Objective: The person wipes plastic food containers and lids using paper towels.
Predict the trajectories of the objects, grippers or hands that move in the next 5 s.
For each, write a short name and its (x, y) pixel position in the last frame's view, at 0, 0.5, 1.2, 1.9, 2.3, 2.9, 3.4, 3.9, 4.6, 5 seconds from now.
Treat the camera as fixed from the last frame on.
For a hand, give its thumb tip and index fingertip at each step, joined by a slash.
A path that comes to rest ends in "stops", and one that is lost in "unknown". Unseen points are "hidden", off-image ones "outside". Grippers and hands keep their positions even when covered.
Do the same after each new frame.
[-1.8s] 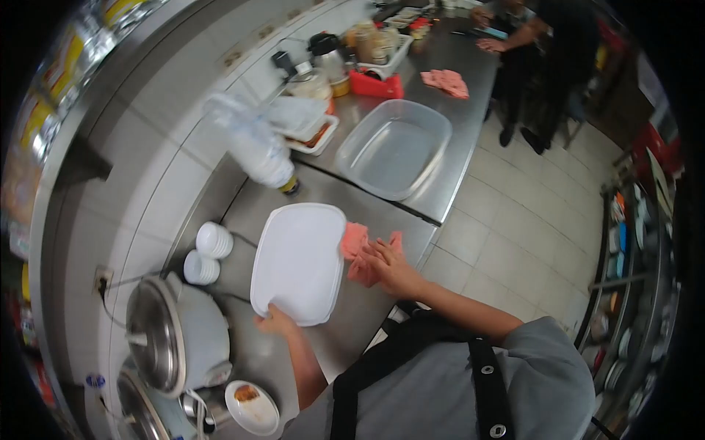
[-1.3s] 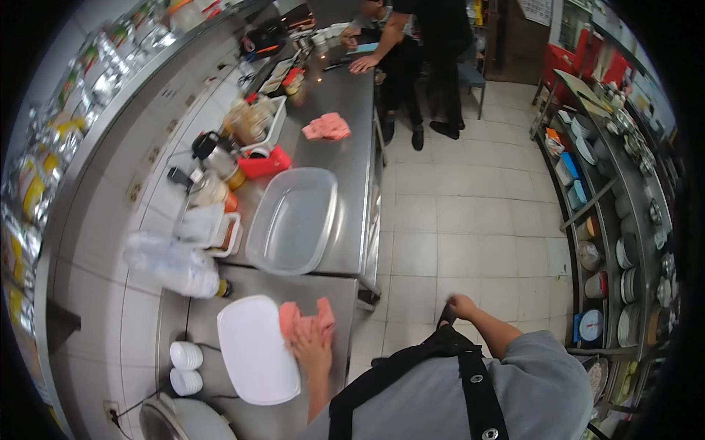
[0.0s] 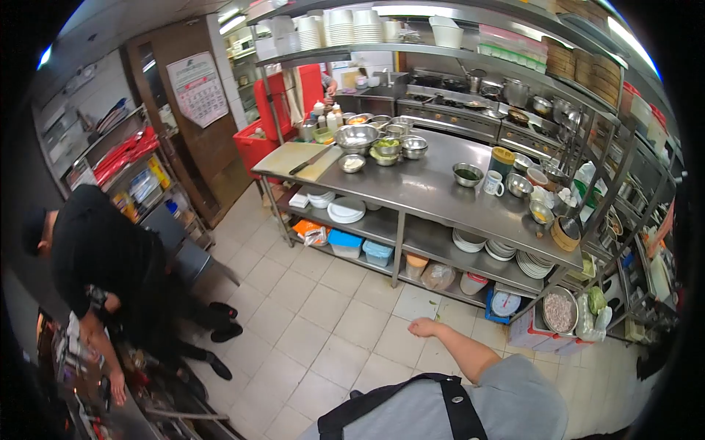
bunch of white paper towels: (443, 21) (443, 21) (434, 20) (443, 14) (457, 7) (304, 190) outside outside (373, 422) (372, 424)
single white paper towel sheet: hidden hidden hidden hidden hidden (305, 141) (336, 353) stops
left hand: (298, 437)/outside (307, 279)/(309, 281) (333, 263)/(333, 272) (335, 260)/(334, 269) (332, 269)/(332, 279) (301, 194)/(294, 185) outside outside (360, 432)/(356, 426) (361, 431)/(359, 428)
right hand: (409, 331)/(411, 333) (429, 152)/(427, 152) (435, 19)/(441, 18) (454, 8)/(461, 11) (470, 7)/(475, 9) (319, 182)/(306, 175) (353, 400)/(351, 399) (262, 285)/(263, 287) (350, 351)/(350, 349) (337, 359)/(340, 357)

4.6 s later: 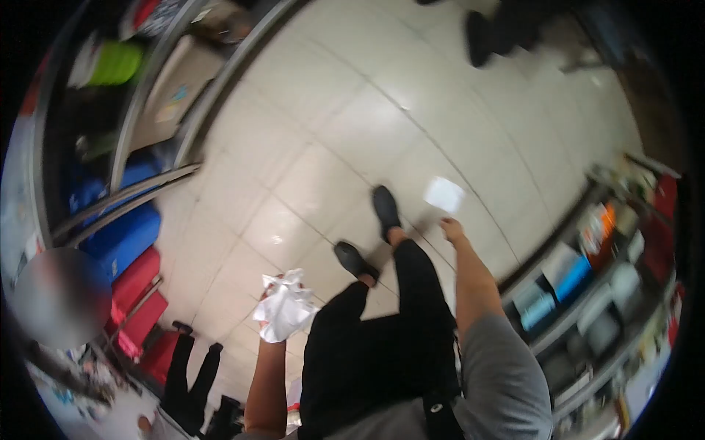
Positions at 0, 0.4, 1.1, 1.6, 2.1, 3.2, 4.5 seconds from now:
bunch of white paper towels: (285, 306) (289, 272) (261, 397) hidden (76, 387) hidden hidden
left hand: (265, 288)/(282, 272) (274, 262)/(286, 247) (219, 353)/(267, 341) unknown
right hand: (438, 221)/(440, 218) (431, 188)/(431, 189) outside unknown

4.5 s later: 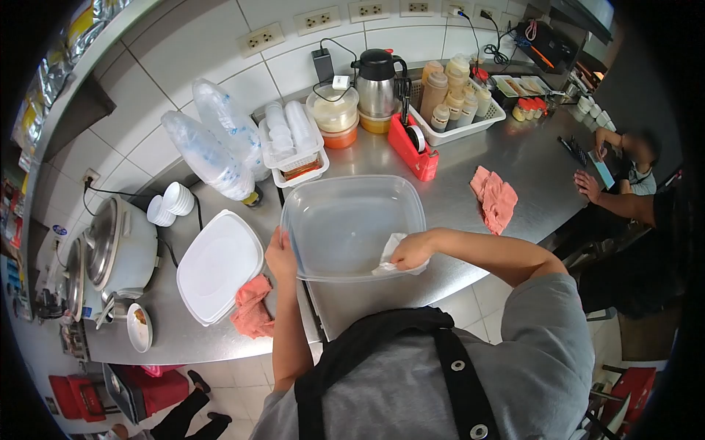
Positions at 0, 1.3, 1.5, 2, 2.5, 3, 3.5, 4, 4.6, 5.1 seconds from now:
clear plastic container: (354, 228) (376, 244) (387, 247) (385, 251) stops
bunch of white paper towels: (391, 253) (325, 279) (308, 235) (335, 200) (342, 197) (357, 214) (329, 239) (304, 239) (302, 261) (311, 235)
left hand: (284, 234)/(278, 227) (276, 244)/(293, 241) (279, 253)/(295, 241) (318, 255)/(315, 247) (297, 235)/(310, 225) (309, 217)/(338, 197) (298, 225)/(315, 209) (272, 242)/(302, 204) (317, 221)/(311, 210) (303, 214)/(315, 201)
right hand: (400, 268)/(400, 269) (330, 289)/(319, 281) (316, 271)/(302, 260) (336, 213)/(327, 203) (349, 207)/(350, 182) (317, 141)/(281, 140) (295, 177)/(289, 171) (294, 253)/(286, 226) (299, 279)/(287, 262) (298, 221)/(295, 206)

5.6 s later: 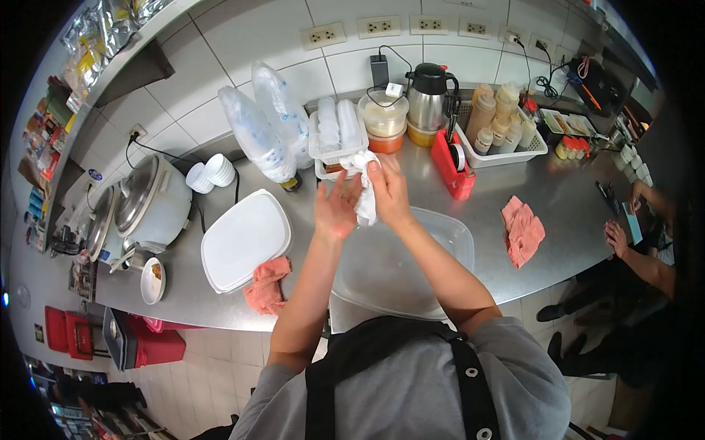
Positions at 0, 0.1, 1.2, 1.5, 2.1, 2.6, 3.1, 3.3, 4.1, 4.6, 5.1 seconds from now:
clear plastic container: (402, 262) (402, 262) (394, 259) (393, 261) (402, 254) (386, 261) (387, 254) (385, 246) (383, 222) (366, 223) (338, 178)
bunch of white paper towels: (362, 185) (350, 201) (354, 259) (409, 309) (393, 212) (442, 275) (387, 259) (391, 181) (415, 144) (428, 189) (360, 230)
left hand: (323, 180)/(347, 172) (323, 180)/(347, 168) (325, 273)/(321, 249) (327, 277)/(322, 248) (326, 272)/(327, 229) (316, 285)/(305, 243) (302, 247)/(304, 232) (296, 239)/(306, 247) (301, 232)/(311, 253) (281, 239)/(300, 227) (273, 221)/(284, 207)
right hand: (359, 175)/(355, 169) (353, 185)/(349, 177) (353, 289)/(339, 271) (429, 314)/(415, 317) (405, 232)/(392, 219) (437, 300)/(428, 297) (391, 277)/(381, 261) (387, 204)/(382, 182) (414, 155)/(410, 152) (437, 175)/(427, 173) (344, 267)/(331, 245)

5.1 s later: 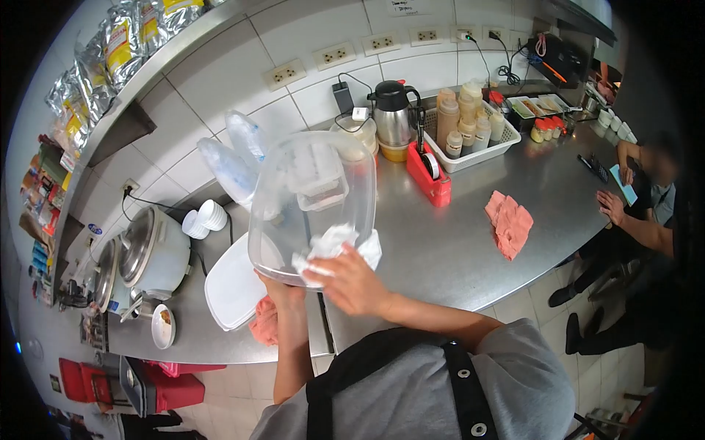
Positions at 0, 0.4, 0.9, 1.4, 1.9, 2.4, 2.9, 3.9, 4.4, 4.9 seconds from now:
clear plastic container: (313, 208) (317, 220) (312, 223) (328, 228) (321, 214) (351, 221) (381, 203) (362, 250) stops
bunch of white paper towels: (336, 252) (355, 158) (329, 257) (294, 186) (308, 213) (336, 227) (354, 237) (437, 231) (332, 263) (371, 280)
left hand: (262, 256)/(270, 242) (250, 273)/(267, 262) (245, 266)/(265, 250) (255, 273)/(297, 276) (263, 261)/(296, 274) (319, 297)/(315, 306) (408, 311)/(371, 310) (374, 323)/(370, 287) (312, 254)/(330, 246) (388, 291)/(367, 261)
right hand: (327, 288)/(312, 270) (347, 186)/(332, 172) (329, 306)/(306, 293) (301, 214)/(296, 215) (312, 260)/(296, 251) (384, 148)/(371, 144) (362, 216)/(340, 215) (439, 211)/(443, 206) (342, 273)/(337, 257) (371, 256)/(357, 263)

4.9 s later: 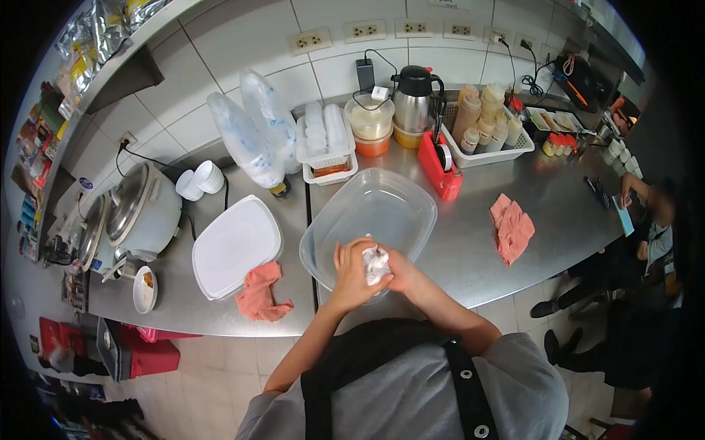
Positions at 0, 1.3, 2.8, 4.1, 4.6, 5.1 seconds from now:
clear plastic container: (369, 231) (369, 234) (365, 220) (360, 235) (359, 212) (337, 222)
bunch of white paper towels: (374, 264) (352, 280) (369, 218) (360, 272) (323, 224) (384, 152)
left hand: (391, 278)/(375, 244) (315, 265)/(308, 242) (316, 257)/(304, 218) (333, 249)/(318, 235) (301, 220)/(299, 235) (264, 240)/(279, 263)
right hand: (376, 239)/(360, 245) (368, 297)/(365, 292) (385, 227)/(371, 220) (364, 290)/(356, 266) (339, 250)/(329, 242) (389, 168)/(386, 164)

